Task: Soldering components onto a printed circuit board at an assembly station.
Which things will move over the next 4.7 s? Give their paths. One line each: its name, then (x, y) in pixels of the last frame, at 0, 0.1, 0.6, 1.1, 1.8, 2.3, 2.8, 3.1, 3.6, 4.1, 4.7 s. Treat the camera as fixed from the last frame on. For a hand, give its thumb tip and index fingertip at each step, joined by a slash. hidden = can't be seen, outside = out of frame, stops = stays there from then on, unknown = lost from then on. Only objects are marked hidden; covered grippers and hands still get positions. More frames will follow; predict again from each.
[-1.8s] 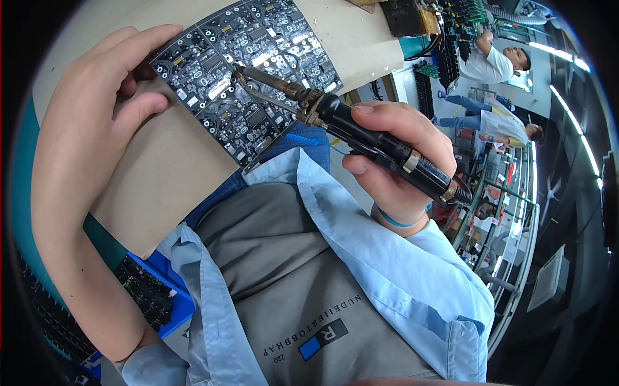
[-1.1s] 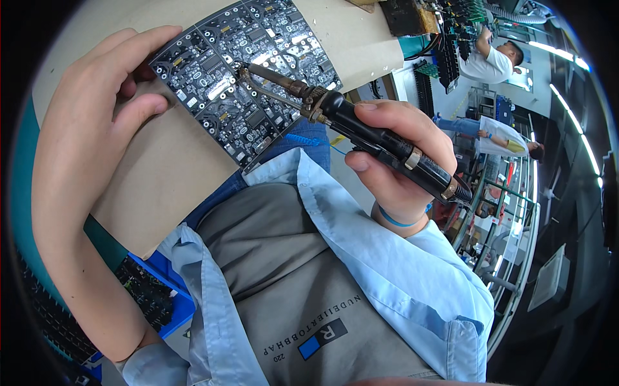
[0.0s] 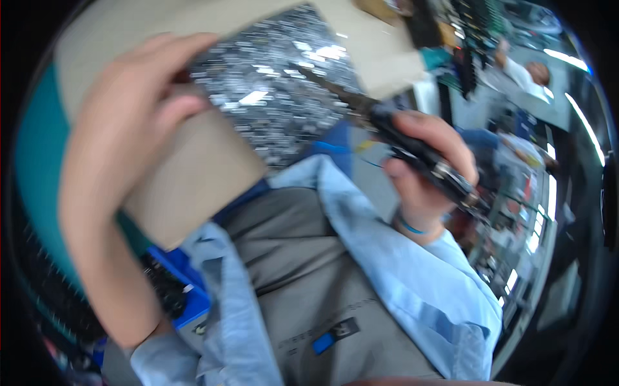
black printed circuit board: (278, 80) (279, 95) (302, 90) (298, 91) (297, 89) (297, 89) (297, 89) (297, 89) (297, 89) (302, 79) (311, 65)
black soldering iron: (401, 141) (421, 149) (432, 89) (430, 90) (434, 69) (429, 74) (432, 90) (436, 110) (421, 97) (419, 95) hidden
left hand: (182, 104)/(210, 38) (195, 107)/(215, 48) (223, 90)/(227, 47) (217, 87)/(222, 44) outside unknown
right hand: (377, 161)/(400, 123) (400, 156)/(417, 123) (433, 105)/(439, 82) (432, 101)/(435, 80) (432, 77)/(435, 58) (426, 78)/(430, 59) (413, 89)/(428, 72) (420, 112)/(436, 91) (404, 91)/(413, 64) (384, 108)/(420, 68) unknown

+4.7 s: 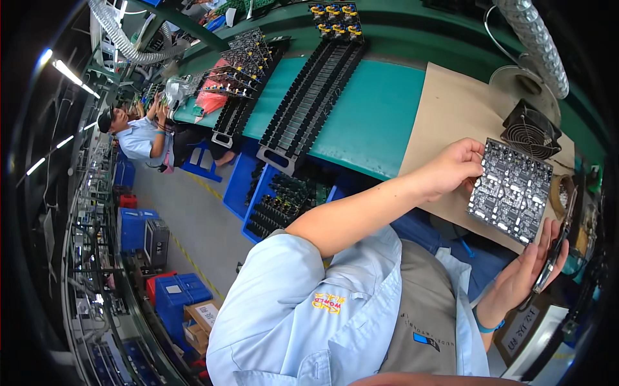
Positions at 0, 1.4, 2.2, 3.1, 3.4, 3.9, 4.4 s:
black printed circuit board: (510, 190) (499, 192) stops
black soldering iron: hidden (545, 246) (554, 245) (538, 264) (522, 257) (517, 251) (517, 249)
left hand: (482, 169)/(488, 156) (473, 173)/(473, 158) (469, 165)/(471, 144) (408, 199)/(409, 187) unknown

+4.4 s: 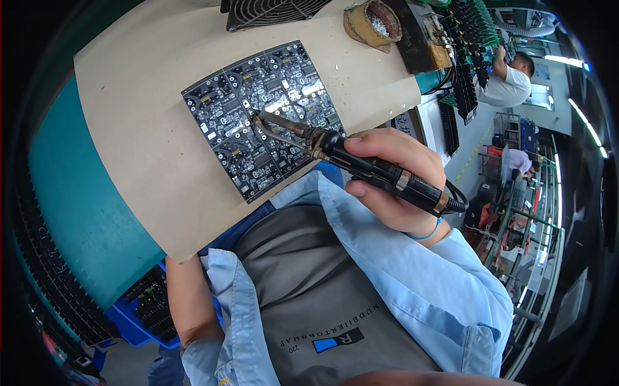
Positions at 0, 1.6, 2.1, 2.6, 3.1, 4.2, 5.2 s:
black soldering iron: (366, 166) hidden (366, 165) (367, 164) hidden (367, 94) (371, 158)

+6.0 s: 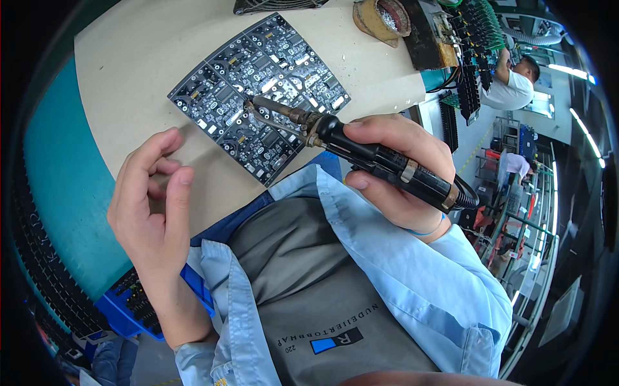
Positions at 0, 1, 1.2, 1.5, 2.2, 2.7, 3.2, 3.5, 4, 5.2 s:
black soldering iron: (368, 154) (366, 154) (372, 151) (384, 155) (355, 178) (351, 189) (346, 187) (346, 187) (347, 185) (351, 181)
left hand: (183, 165)/(170, 131) (182, 166)/(171, 132) (182, 166)/(171, 132) (187, 167)/(171, 135) (203, 152)/(170, 68) (200, 146)/(165, 73) (182, 137)/(162, 77) stops
right hand: (346, 180)/(349, 130) (344, 179)/(352, 129) (348, 174)/(359, 127) (354, 181)/(370, 130) (332, 204)/(333, 157) (326, 210)/(325, 166) (327, 207)/(323, 166) (327, 211)/(322, 168) (329, 210)/(322, 167) (332, 206)/(329, 161)

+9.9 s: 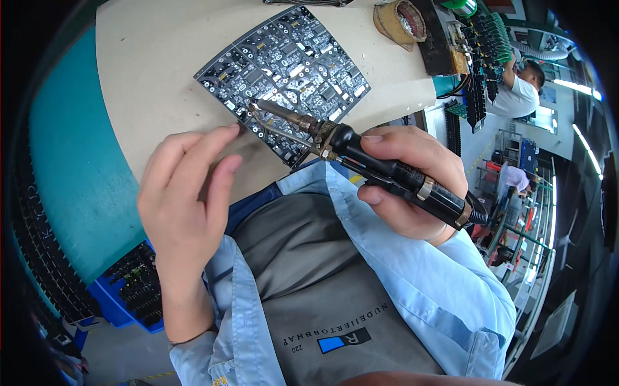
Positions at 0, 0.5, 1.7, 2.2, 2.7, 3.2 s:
black soldering iron: (381, 165) (380, 171) (368, 173) (367, 174) (369, 171) (367, 176)
left hand: (231, 155)/(228, 128) (234, 155)/(231, 126) (201, 130)/(190, 80) stops
right hand: (354, 192)/(366, 140) (354, 195)/(362, 146) (345, 194)/(345, 148) (344, 198)/(345, 150) (346, 194)/(350, 147) (343, 198)/(345, 150)

